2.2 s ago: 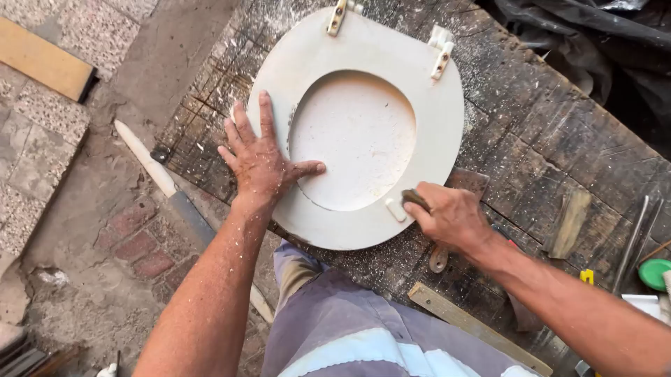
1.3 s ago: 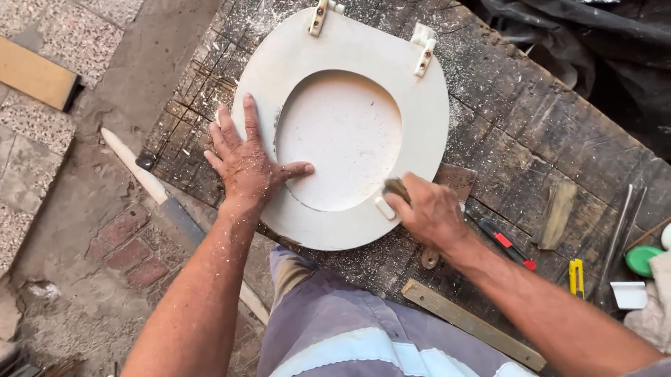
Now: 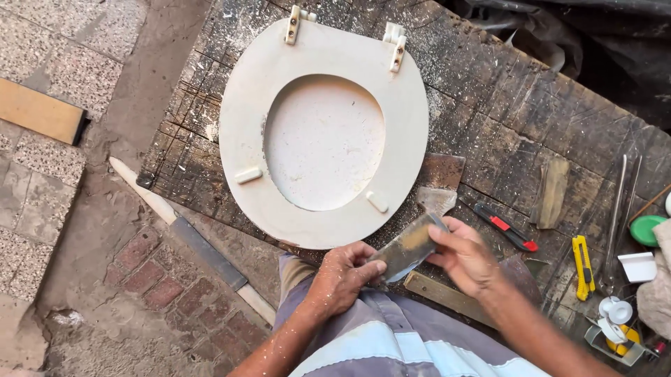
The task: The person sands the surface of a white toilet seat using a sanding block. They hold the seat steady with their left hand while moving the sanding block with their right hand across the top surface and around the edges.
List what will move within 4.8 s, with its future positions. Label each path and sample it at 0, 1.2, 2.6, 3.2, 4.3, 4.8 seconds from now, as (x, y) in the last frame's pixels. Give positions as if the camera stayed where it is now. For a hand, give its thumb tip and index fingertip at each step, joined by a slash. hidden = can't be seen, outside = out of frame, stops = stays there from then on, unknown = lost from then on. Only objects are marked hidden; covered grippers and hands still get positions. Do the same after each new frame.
gray sanding block: (407, 249) (412, 222) (430, 190) (435, 170) (429, 148) (423, 204)
left hand: (383, 266)/(381, 267) (324, 181)/(285, 136) (321, 180)/(286, 139) (322, 179)/(287, 140) (319, 173)/(282, 133) (319, 175)/(283, 135)
right hand: (433, 234)/(427, 224) (406, 195)/(408, 210) (412, 168)/(428, 178) (420, 147)/(436, 158) (422, 118)/(430, 137) (416, 176)/(425, 192)

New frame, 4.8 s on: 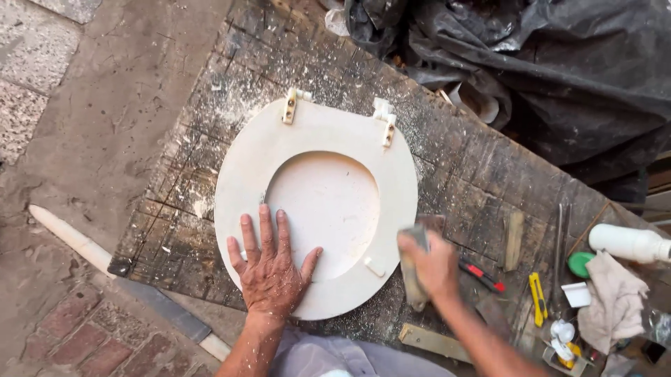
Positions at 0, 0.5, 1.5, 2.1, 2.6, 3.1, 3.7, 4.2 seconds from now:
gray sanding block: (413, 264) (408, 250) (403, 242) (408, 260) (384, 244) (386, 236) (367, 244) (378, 232)
right hand: (405, 238)/(412, 251) (398, 221)/(402, 231) (392, 218)/(412, 248) (393, 252)/(416, 263) (367, 252)/(391, 257) (373, 246)/(399, 243) (362, 256)/(384, 243) (372, 243)/(394, 231)

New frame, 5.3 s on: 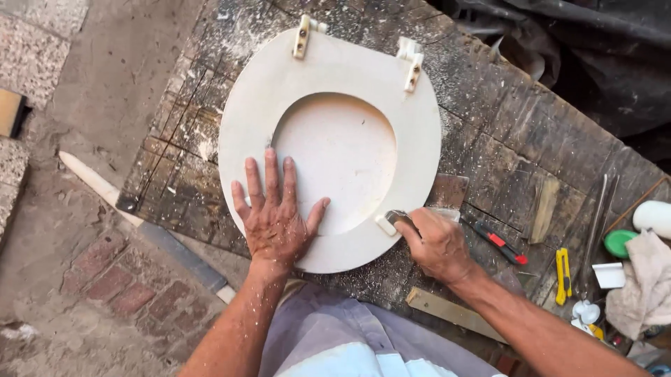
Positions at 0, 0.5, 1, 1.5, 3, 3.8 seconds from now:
gray sanding block: (402, 222) (387, 205) (367, 208) (363, 218) (384, 184) (404, 209)
right hand: (397, 222)/(409, 228) (379, 205)/(391, 215) (365, 210)/(380, 210) (372, 208)/(370, 210) (384, 186)/(393, 193) (394, 207)/(417, 222)

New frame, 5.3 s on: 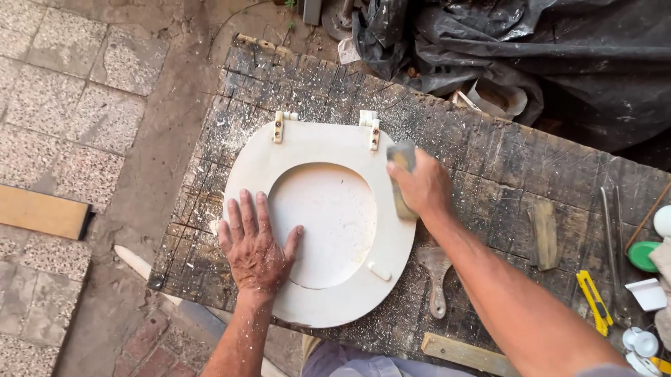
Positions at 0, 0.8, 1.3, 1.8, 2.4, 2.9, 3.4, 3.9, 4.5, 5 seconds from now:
gray sanding block: (402, 178) (386, 164) (350, 157) (359, 153) (381, 171) (366, 170) (394, 188) (386, 172) (378, 166) (382, 166)
right hand: (387, 170)/(400, 170) (398, 172)/(391, 169) (359, 165)/(352, 151) (366, 161)/(360, 151) (396, 175)/(376, 162) (387, 181)/(373, 164) (411, 202)/(398, 182) (401, 186)/(390, 167) (405, 172)/(375, 160) (405, 168)/(381, 160)

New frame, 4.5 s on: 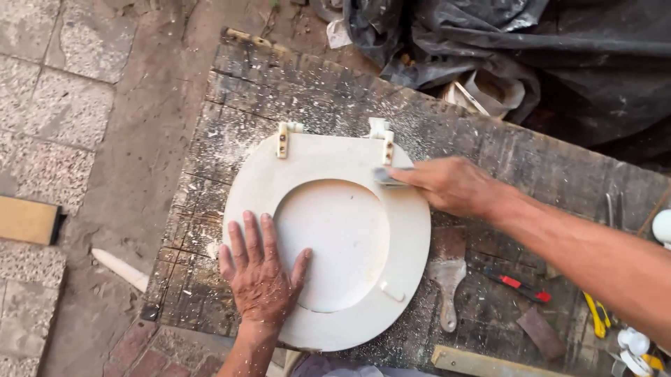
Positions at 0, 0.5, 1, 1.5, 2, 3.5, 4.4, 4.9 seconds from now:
white toilet seat: (327, 241) (330, 237) (329, 236) (328, 236) (327, 236) (327, 236) (324, 237) (354, 249)
gray sanding block: (390, 176) (395, 176) (368, 168) (361, 170) (369, 187) (381, 200) (365, 157) (370, 155)
left hand: (308, 249)/(264, 215) (312, 247)/(265, 212) (312, 247)/(264, 212) (310, 246)/(264, 213) (310, 250)/(267, 212) (310, 249)/(269, 211) (304, 243)/(264, 212) (331, 296)/(298, 264)
right hand: (419, 182)/(388, 171) (419, 178)/(394, 170) (385, 179)/(365, 165) (380, 178)/(366, 164) (388, 202)/(369, 184) (400, 212)/(381, 195) (374, 172)/(368, 145) (384, 175)/(370, 142)

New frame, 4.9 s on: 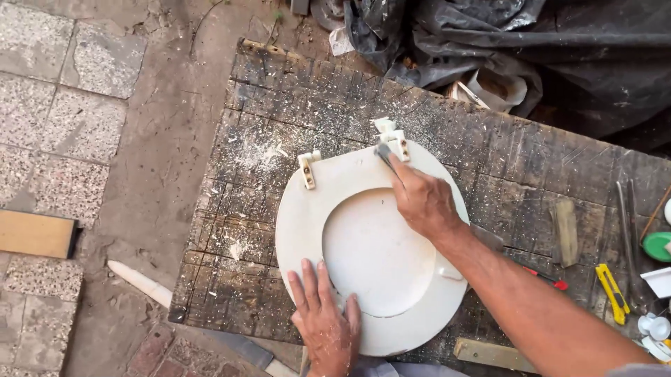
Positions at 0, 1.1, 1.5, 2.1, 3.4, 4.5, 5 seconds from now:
white toilet seat: (373, 249) (376, 247) (378, 246) (376, 248) (345, 245) (372, 237) (359, 230)
gray sanding block: (387, 157) (351, 163) (311, 161) (358, 151) (471, 205) (365, 167) (354, 182)
left hand: (353, 296)/(320, 266) (327, 233)/(284, 192) (328, 232)/(283, 193) (327, 228)/(282, 190) (295, 266)/(235, 262) (296, 277)/(264, 237) (290, 271)/(254, 233)
right hand: (401, 176)/(386, 145) (365, 184)/(349, 168) (330, 183)/(315, 160) (374, 169)/(357, 154) (461, 195)/(461, 188) (342, 169)/(360, 163) (337, 171)/(359, 183)

